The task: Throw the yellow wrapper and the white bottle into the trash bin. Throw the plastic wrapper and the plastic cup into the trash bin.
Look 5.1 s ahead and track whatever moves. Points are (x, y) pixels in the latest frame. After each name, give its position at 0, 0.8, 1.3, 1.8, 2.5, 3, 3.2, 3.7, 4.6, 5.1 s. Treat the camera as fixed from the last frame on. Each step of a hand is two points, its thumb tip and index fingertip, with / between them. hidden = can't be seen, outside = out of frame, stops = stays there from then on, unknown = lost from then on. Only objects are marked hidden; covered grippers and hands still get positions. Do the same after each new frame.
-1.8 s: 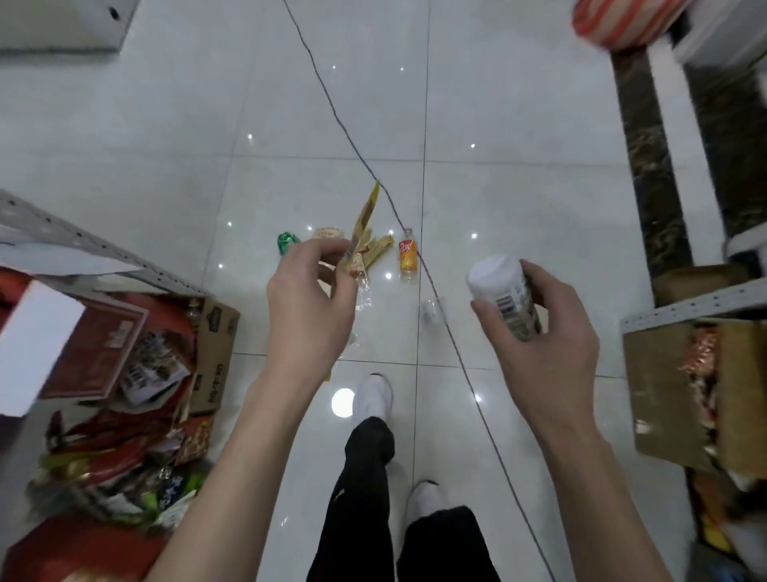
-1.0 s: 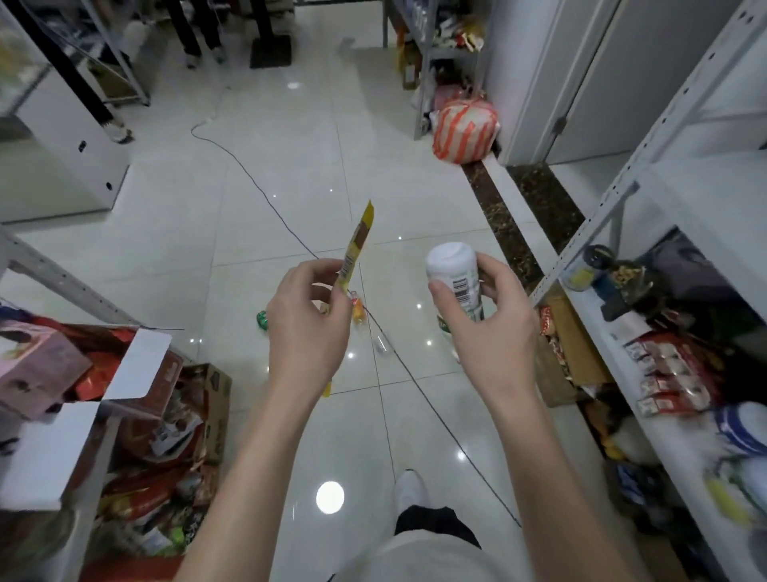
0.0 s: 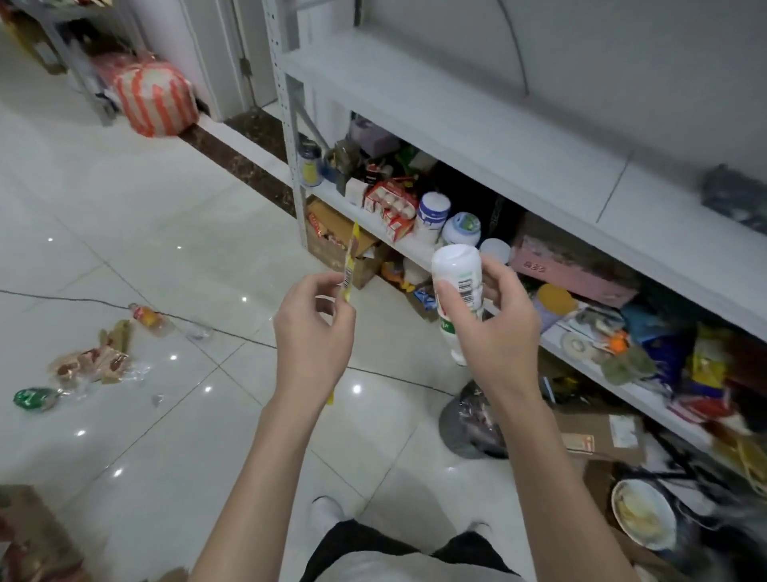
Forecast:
yellow wrapper: (349, 270) (541, 351) (498, 393) (500, 421) (500, 421) (500, 421) hidden hidden hidden hidden
white bottle: (459, 292) (603, 393) (555, 417) (503, 419) (503, 419) (503, 419) (503, 419) hidden hidden hidden
left hand: (341, 293)/(346, 277) (589, 368)/(588, 356) (518, 399)/(520, 392) (510, 389)/(508, 383) (621, 341)/(616, 328) (705, 400)/(679, 367) (632, 452)/(600, 418) (329, 524)/(298, 499) (15, 347)/outside outside
right hand: (442, 281)/(469, 254) (693, 377)/(701, 368) (575, 395)/(587, 395) (550, 397)/(563, 393) (659, 356)/(668, 340) (735, 387)/(728, 349) (702, 416)/(675, 372) (401, 439)/(389, 395) (142, 283)/(139, 259) (56, 198)/(58, 184)

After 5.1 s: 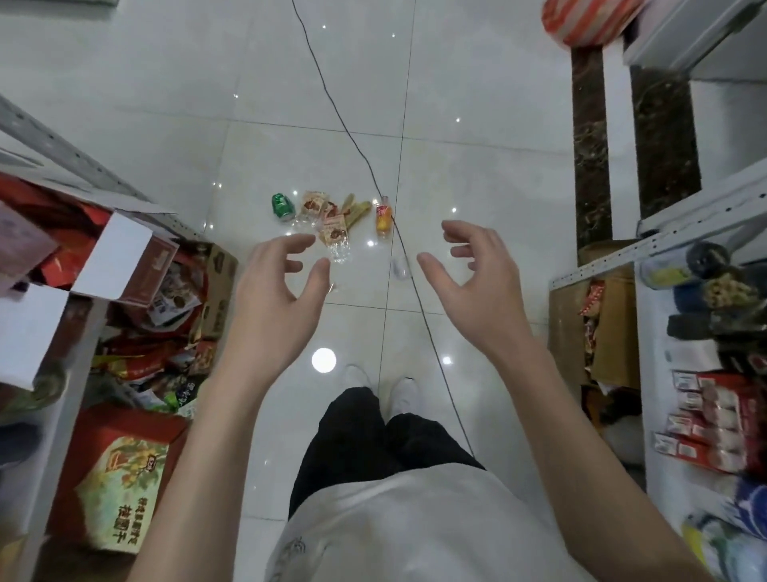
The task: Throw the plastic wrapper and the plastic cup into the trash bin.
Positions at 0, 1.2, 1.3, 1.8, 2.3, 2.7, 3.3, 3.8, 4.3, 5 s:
small clear plastic wrapper: (333, 288) (333, 288) (333, 288) (338, 286) (347, 278) (348, 264) (336, 189) (307, 195) outside hidden
clear plastic cup: (401, 268) (401, 268) (401, 268) (401, 268) (403, 267) (402, 256) (424, 185) (511, 182) (531, 458) outside
left hand: (323, 258)/(312, 233) (334, 268)/(327, 261) (338, 274)/(330, 267) (341, 292)/(334, 284) (353, 282)/(343, 275) (354, 265)/(345, 256) (351, 189)/(334, 170) (351, 200)/(299, 140) outside/(148, 506) outside
right hand: (423, 257)/(442, 225) (390, 260)/(399, 249) (388, 261)/(397, 250) (391, 269)/(400, 257) (392, 271)/(409, 257) (390, 260)/(408, 246) (402, 188)/(442, 162) (480, 202)/(594, 130) outside unknown

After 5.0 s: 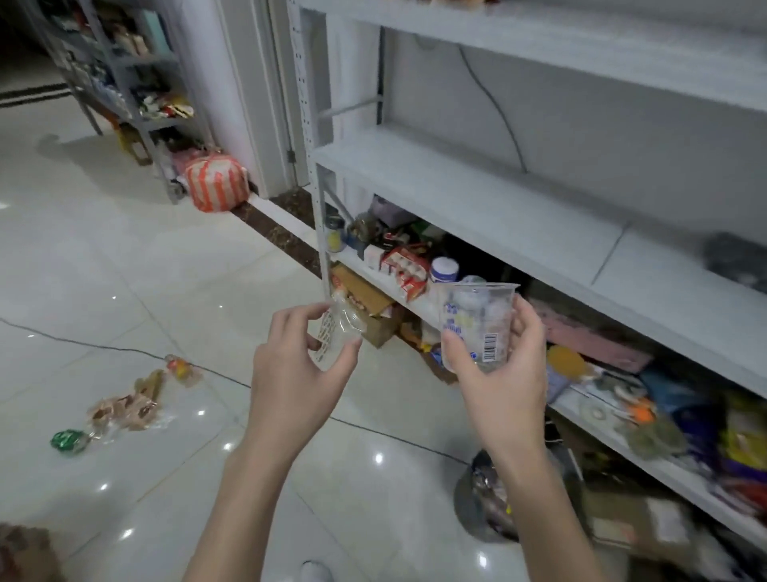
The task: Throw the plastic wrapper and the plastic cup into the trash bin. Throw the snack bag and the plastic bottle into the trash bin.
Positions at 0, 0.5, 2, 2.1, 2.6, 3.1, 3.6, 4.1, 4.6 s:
small clear plastic wrapper: (339, 328) (674, 478) (531, 447) (534, 446) (534, 446) hidden hidden hidden hidden
clear plastic cup: (477, 324) (715, 466) (539, 488) (532, 516) (532, 516) (532, 516) (532, 516) hidden hidden
left hand: (360, 337)/(335, 306) (646, 476)/(610, 430) (536, 458)/(513, 442) (537, 457)/(514, 441) (571, 428)/(546, 412) (666, 391)/(628, 365) (720, 515)/(657, 475) outside outside/(47, 581)
right hand: (444, 334)/(511, 290) (763, 497)/outside (544, 467)/(570, 454) (547, 468)/(574, 456) (596, 441)/(613, 425) (700, 401)/(703, 370) (735, 471)/(712, 416) (441, 514)/(424, 454) (255, 455)/(250, 410)

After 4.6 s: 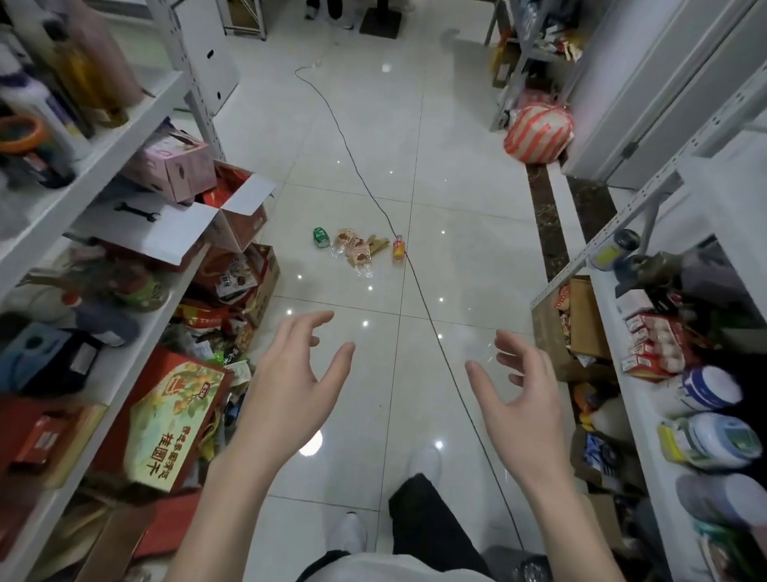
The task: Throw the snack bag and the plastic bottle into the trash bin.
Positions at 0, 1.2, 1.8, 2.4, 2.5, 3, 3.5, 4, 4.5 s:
tan and clear snack bag: (360, 256) (360, 256) (360, 256) (360, 256) (360, 256) (362, 257) (365, 255) (370, 247) (367, 201)
iced tea plastic bottle: (398, 251) (398, 251) (398, 251) (398, 251) (398, 251) (398, 251) (398, 249) (398, 249) (400, 200)
left hand: (351, 343)/(334, 309) (379, 110)/(368, 103) (376, 141)/(370, 135) (366, 232)/(360, 228) (364, 241)/(358, 237) (361, 259)/(351, 254) (363, 256)/(357, 252) (367, 246)/(365, 243) (363, 196)/(362, 193)
right hand: (471, 366)/(492, 333) (425, 126)/(439, 114) (405, 151)/(415, 144) (395, 225)/(402, 219) (393, 234)/(400, 228) (391, 249)/(398, 242) (391, 248)/(402, 243) (391, 248)/(403, 244) (396, 201)/(406, 193)

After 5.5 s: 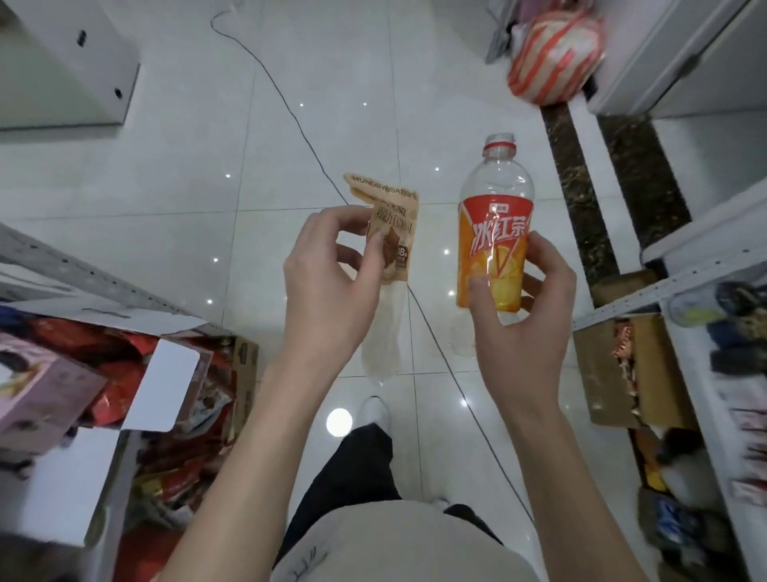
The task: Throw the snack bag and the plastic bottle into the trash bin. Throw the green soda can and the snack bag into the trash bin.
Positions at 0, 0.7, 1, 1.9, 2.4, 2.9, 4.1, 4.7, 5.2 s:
tan and clear snack bag: (389, 258) outside outside outside outside outside outside outside hidden
iced tea plastic bottle: (494, 246) outside outside hidden hidden outside outside hidden hidden
left hand: (379, 234)/(377, 217) outside outside unknown
right hand: (473, 275)/(532, 235) outside outside unknown

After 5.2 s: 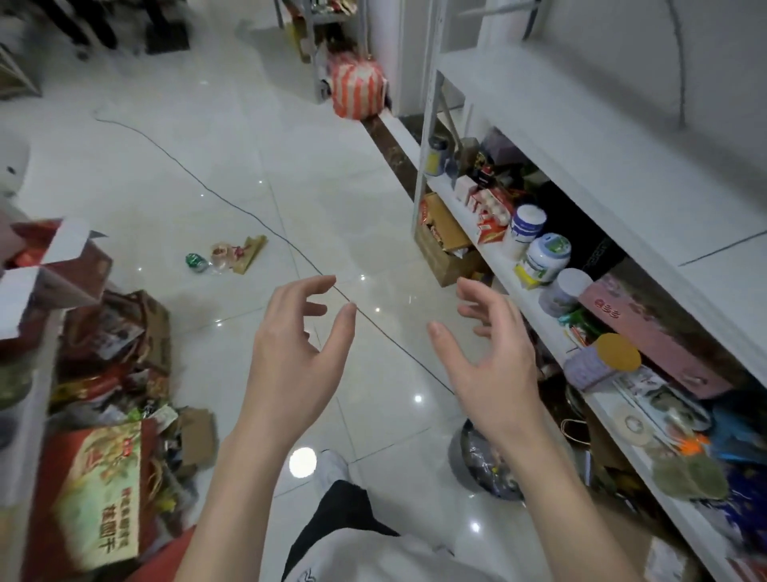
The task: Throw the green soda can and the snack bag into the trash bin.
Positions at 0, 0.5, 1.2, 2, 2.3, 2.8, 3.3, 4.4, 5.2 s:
green soda can: (197, 262) (197, 262) (197, 262) (197, 262) (197, 262) (197, 262) (197, 262) (194, 258) (163, 219)
tan and clear snack bag: (222, 256) (222, 256) (222, 256) (222, 256) (222, 256) (222, 256) (222, 256) (221, 259) (201, 214)
left hand: (350, 304)/(338, 279) (198, 190)/(189, 175) (193, 73)/(181, 67) (89, 67)/(80, 69) (92, 85)/(85, 87) (149, 172)/(144, 175) (187, 236)/(181, 237) (201, 254)/(188, 256) (170, 216)/(155, 217)
right hand: (435, 325)/(457, 284) (270, 189)/(292, 158) (246, 68)/(253, 51) (137, 68)/(141, 57) (137, 89)/(140, 80) (182, 173)/(184, 166) (208, 232)/(207, 226) (206, 250)/(212, 244) (186, 204)/(191, 199)

